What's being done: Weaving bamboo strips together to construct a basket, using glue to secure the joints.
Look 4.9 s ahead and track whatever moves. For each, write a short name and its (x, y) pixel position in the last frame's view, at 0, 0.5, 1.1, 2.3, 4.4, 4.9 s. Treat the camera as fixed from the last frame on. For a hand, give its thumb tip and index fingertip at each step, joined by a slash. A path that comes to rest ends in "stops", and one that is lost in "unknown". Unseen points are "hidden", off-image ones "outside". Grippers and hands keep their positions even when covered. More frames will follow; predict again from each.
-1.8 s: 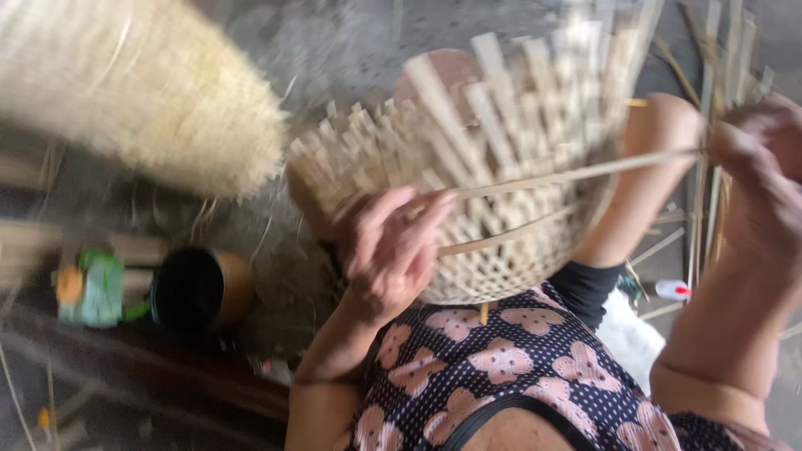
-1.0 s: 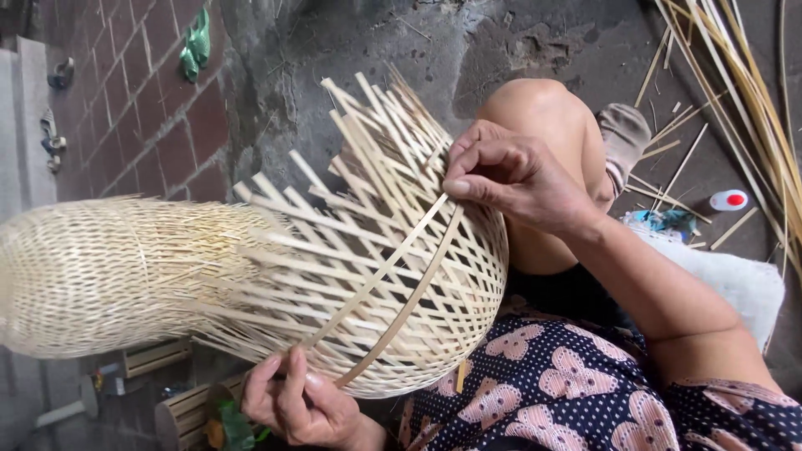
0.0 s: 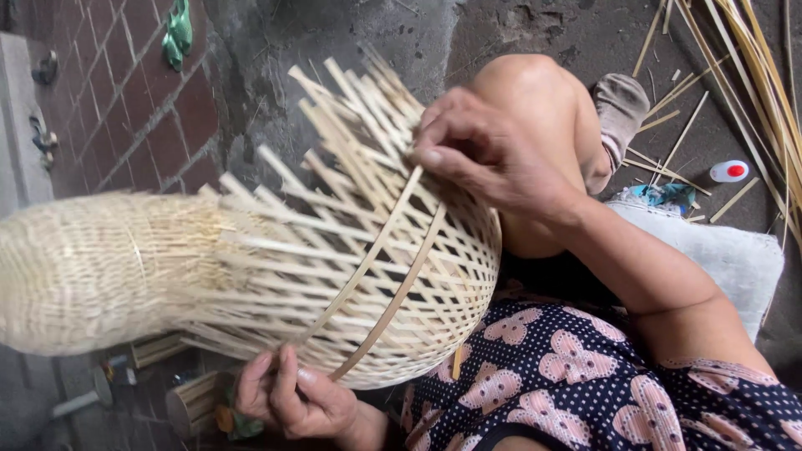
unfinished woven bamboo basket: (363, 251) (303, 307) (282, 345) (288, 326) hidden hidden
long thin bamboo strip: (370, 257) (347, 283) (330, 330) (316, 316) hidden hidden
small glue bottle with red nozzle: (728, 172) (728, 172) (728, 172) (728, 172) (689, 138) (701, 124)
left hand: (292, 369)/(280, 346) (303, 341)/(289, 336) (311, 337)/(236, 365) (305, 341)/(257, 363) unknown
right hand: (425, 168)/(426, 171) (353, 314)/(302, 317) (363, 307)/(346, 303) (343, 301)/(321, 291) (664, 150)/(703, 125) (671, 121)/(697, 117)

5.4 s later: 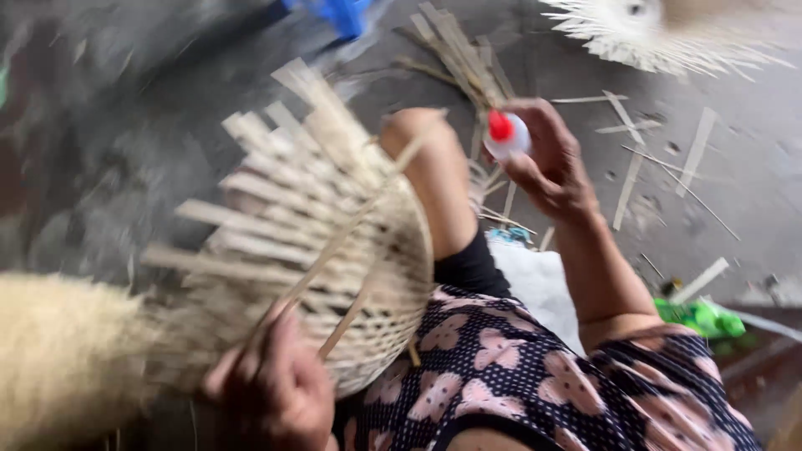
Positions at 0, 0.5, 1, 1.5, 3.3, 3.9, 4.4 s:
unfinished woven bamboo basket: hidden (279, 321) (267, 337) (270, 335) (288, 237) (303, 233) (287, 248)
long thin bamboo strip: hidden (356, 266) (353, 287) (350, 295) (358, 233) (350, 233) (327, 251)
small glue bottle with red nozzle: (505, 134) (332, 330) (335, 346) (313, 361) (562, 173) (535, 224) (535, 224)
right hand: (510, 159)/(502, 111) (377, 316)/(359, 269) (389, 316)/(372, 273) (393, 307)/(377, 254) (555, 176)/(568, 165) (521, 204)/(556, 185) (360, 264)/(324, 250)

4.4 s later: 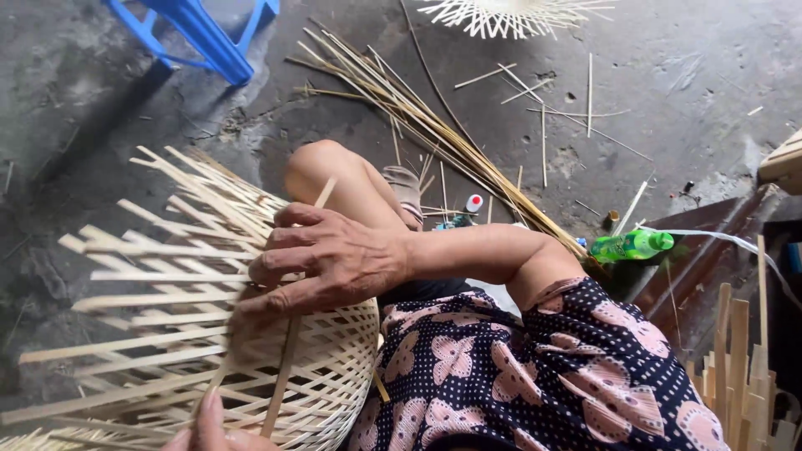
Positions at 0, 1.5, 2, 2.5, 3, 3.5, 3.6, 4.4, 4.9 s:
unfinished woven bamboo basket: (213, 319) (184, 419) (179, 436) (166, 434) (157, 443) outside (158, 450) (153, 445) (176, 430)
long thin bamboo strip: (257, 307) (207, 348) (231, 314) (271, 310) (275, 313) (301, 332) (327, 344) (194, 302) (216, 304)
left hand: (228, 427)/(204, 400) (214, 423)/outside (212, 418)/outside (211, 435)/outside (213, 428)/outside (220, 416)/outside (221, 409)/(181, 446) (213, 423)/outside (214, 424)/(209, 439)
right hand: (286, 312)/(237, 315) (235, 368)/(198, 377) (256, 295)/(245, 286) (203, 394)/(203, 347) (196, 418)/(200, 376) (194, 423)/(172, 408) (198, 420)/(168, 415) (223, 386)/(226, 397) (213, 360)/(192, 347)

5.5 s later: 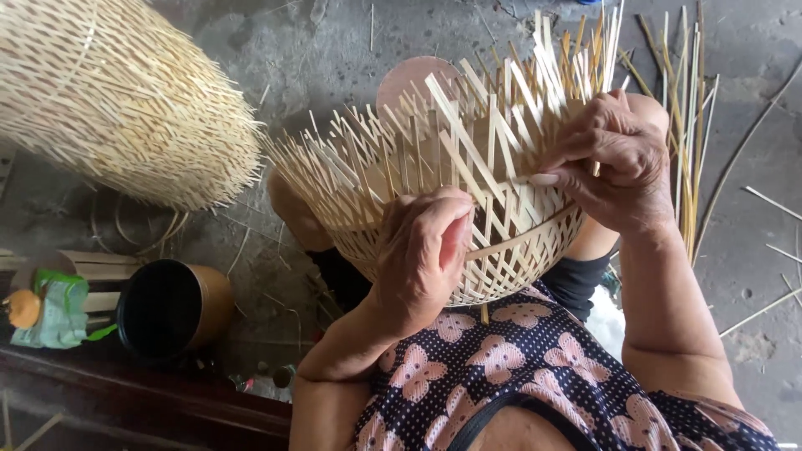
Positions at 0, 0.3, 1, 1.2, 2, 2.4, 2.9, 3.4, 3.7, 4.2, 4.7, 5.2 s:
unfinished woven bamboo basket: (451, 182) (452, 189) (462, 194) (466, 198) (471, 196) (473, 201) (486, 216) (473, 197) (475, 203) (451, 181) (464, 186) (460, 200)
long thin bamboo strip: (526, 180) (515, 176) (511, 180) (510, 177) (503, 178) (502, 176) (506, 178) (498, 179) (498, 181) (508, 185) (516, 187) (493, 186)
left hand: (470, 211)/(462, 198) (445, 211)/(435, 192) (455, 164)/(410, 110) (459, 185)/(448, 181) (470, 174)/(448, 165) (484, 168)/(463, 137) (488, 173)/(474, 137) (471, 173)/(419, 115) (472, 205)/(457, 181) (472, 206)/(479, 182) (485, 215)/(486, 188) (429, 206)/(403, 177)
right hand: (534, 172)/(548, 167) (533, 170)/(545, 160) (524, 173)/(544, 165) (523, 171)/(542, 165) (518, 174)/(533, 164) (512, 181)/(528, 164) (512, 181)/(526, 165) (518, 179)/(522, 163) (523, 178)/(527, 164) (520, 186)/(526, 172) (527, 182)/(533, 169) (521, 182)/(525, 159)

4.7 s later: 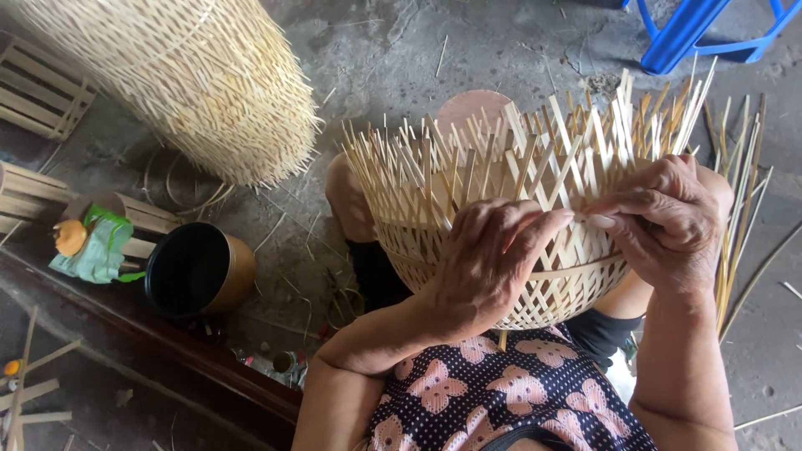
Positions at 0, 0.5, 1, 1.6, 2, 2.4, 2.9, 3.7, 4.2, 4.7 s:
unfinished woven bamboo basket: (526, 207) (524, 218) (522, 217) (521, 213) (522, 206) (516, 206) (513, 206) (516, 213) (525, 223) (529, 223)
long thin bamboo strip: (579, 217) (554, 212) (561, 210) (583, 211) (587, 207) (595, 203) (607, 202) (594, 214) (556, 223) (561, 220)
left hand: (542, 237)/(555, 211) (492, 217)/(484, 183) (509, 223)/(523, 195) (536, 248)/(535, 213) (521, 235)/(535, 208) (529, 225)/(547, 219) (539, 296)/(565, 216) (531, 235)/(536, 219) (513, 241)/(505, 210) (514, 237)/(539, 211)
right hand: (587, 216)/(597, 204) (583, 213)/(592, 192) (582, 212)/(595, 197) (601, 210)/(612, 203) (617, 210)/(622, 210) (624, 217)/(622, 219) (631, 202)/(625, 211) (635, 222)/(634, 224) (587, 223)/(594, 216) (571, 223)/(581, 210)

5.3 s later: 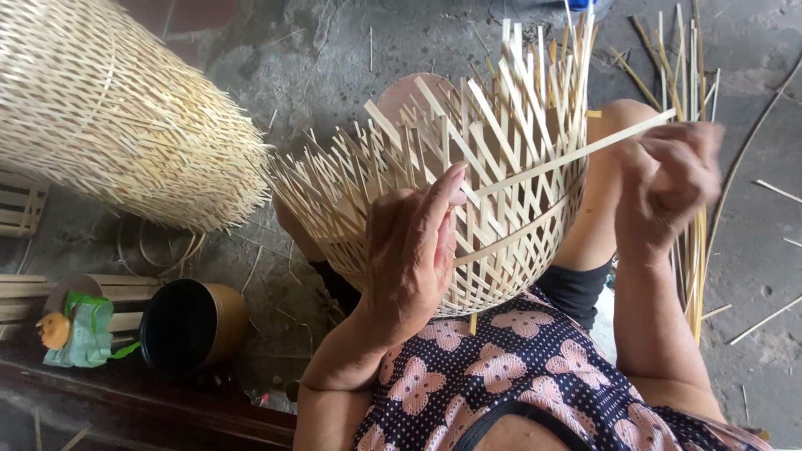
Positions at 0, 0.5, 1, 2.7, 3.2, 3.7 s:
long thin bamboo strip: (570, 157) (564, 184) (574, 158) (548, 186) (559, 184) (602, 204)
left hand: (454, 211)/(451, 172) (492, 217)/(484, 192) (496, 200)/(498, 181) (504, 200)/(489, 175) (506, 200)/(509, 176) (486, 211)/(491, 187)
right hand: (626, 163)/(629, 159) (643, 137)/(635, 132) unknown

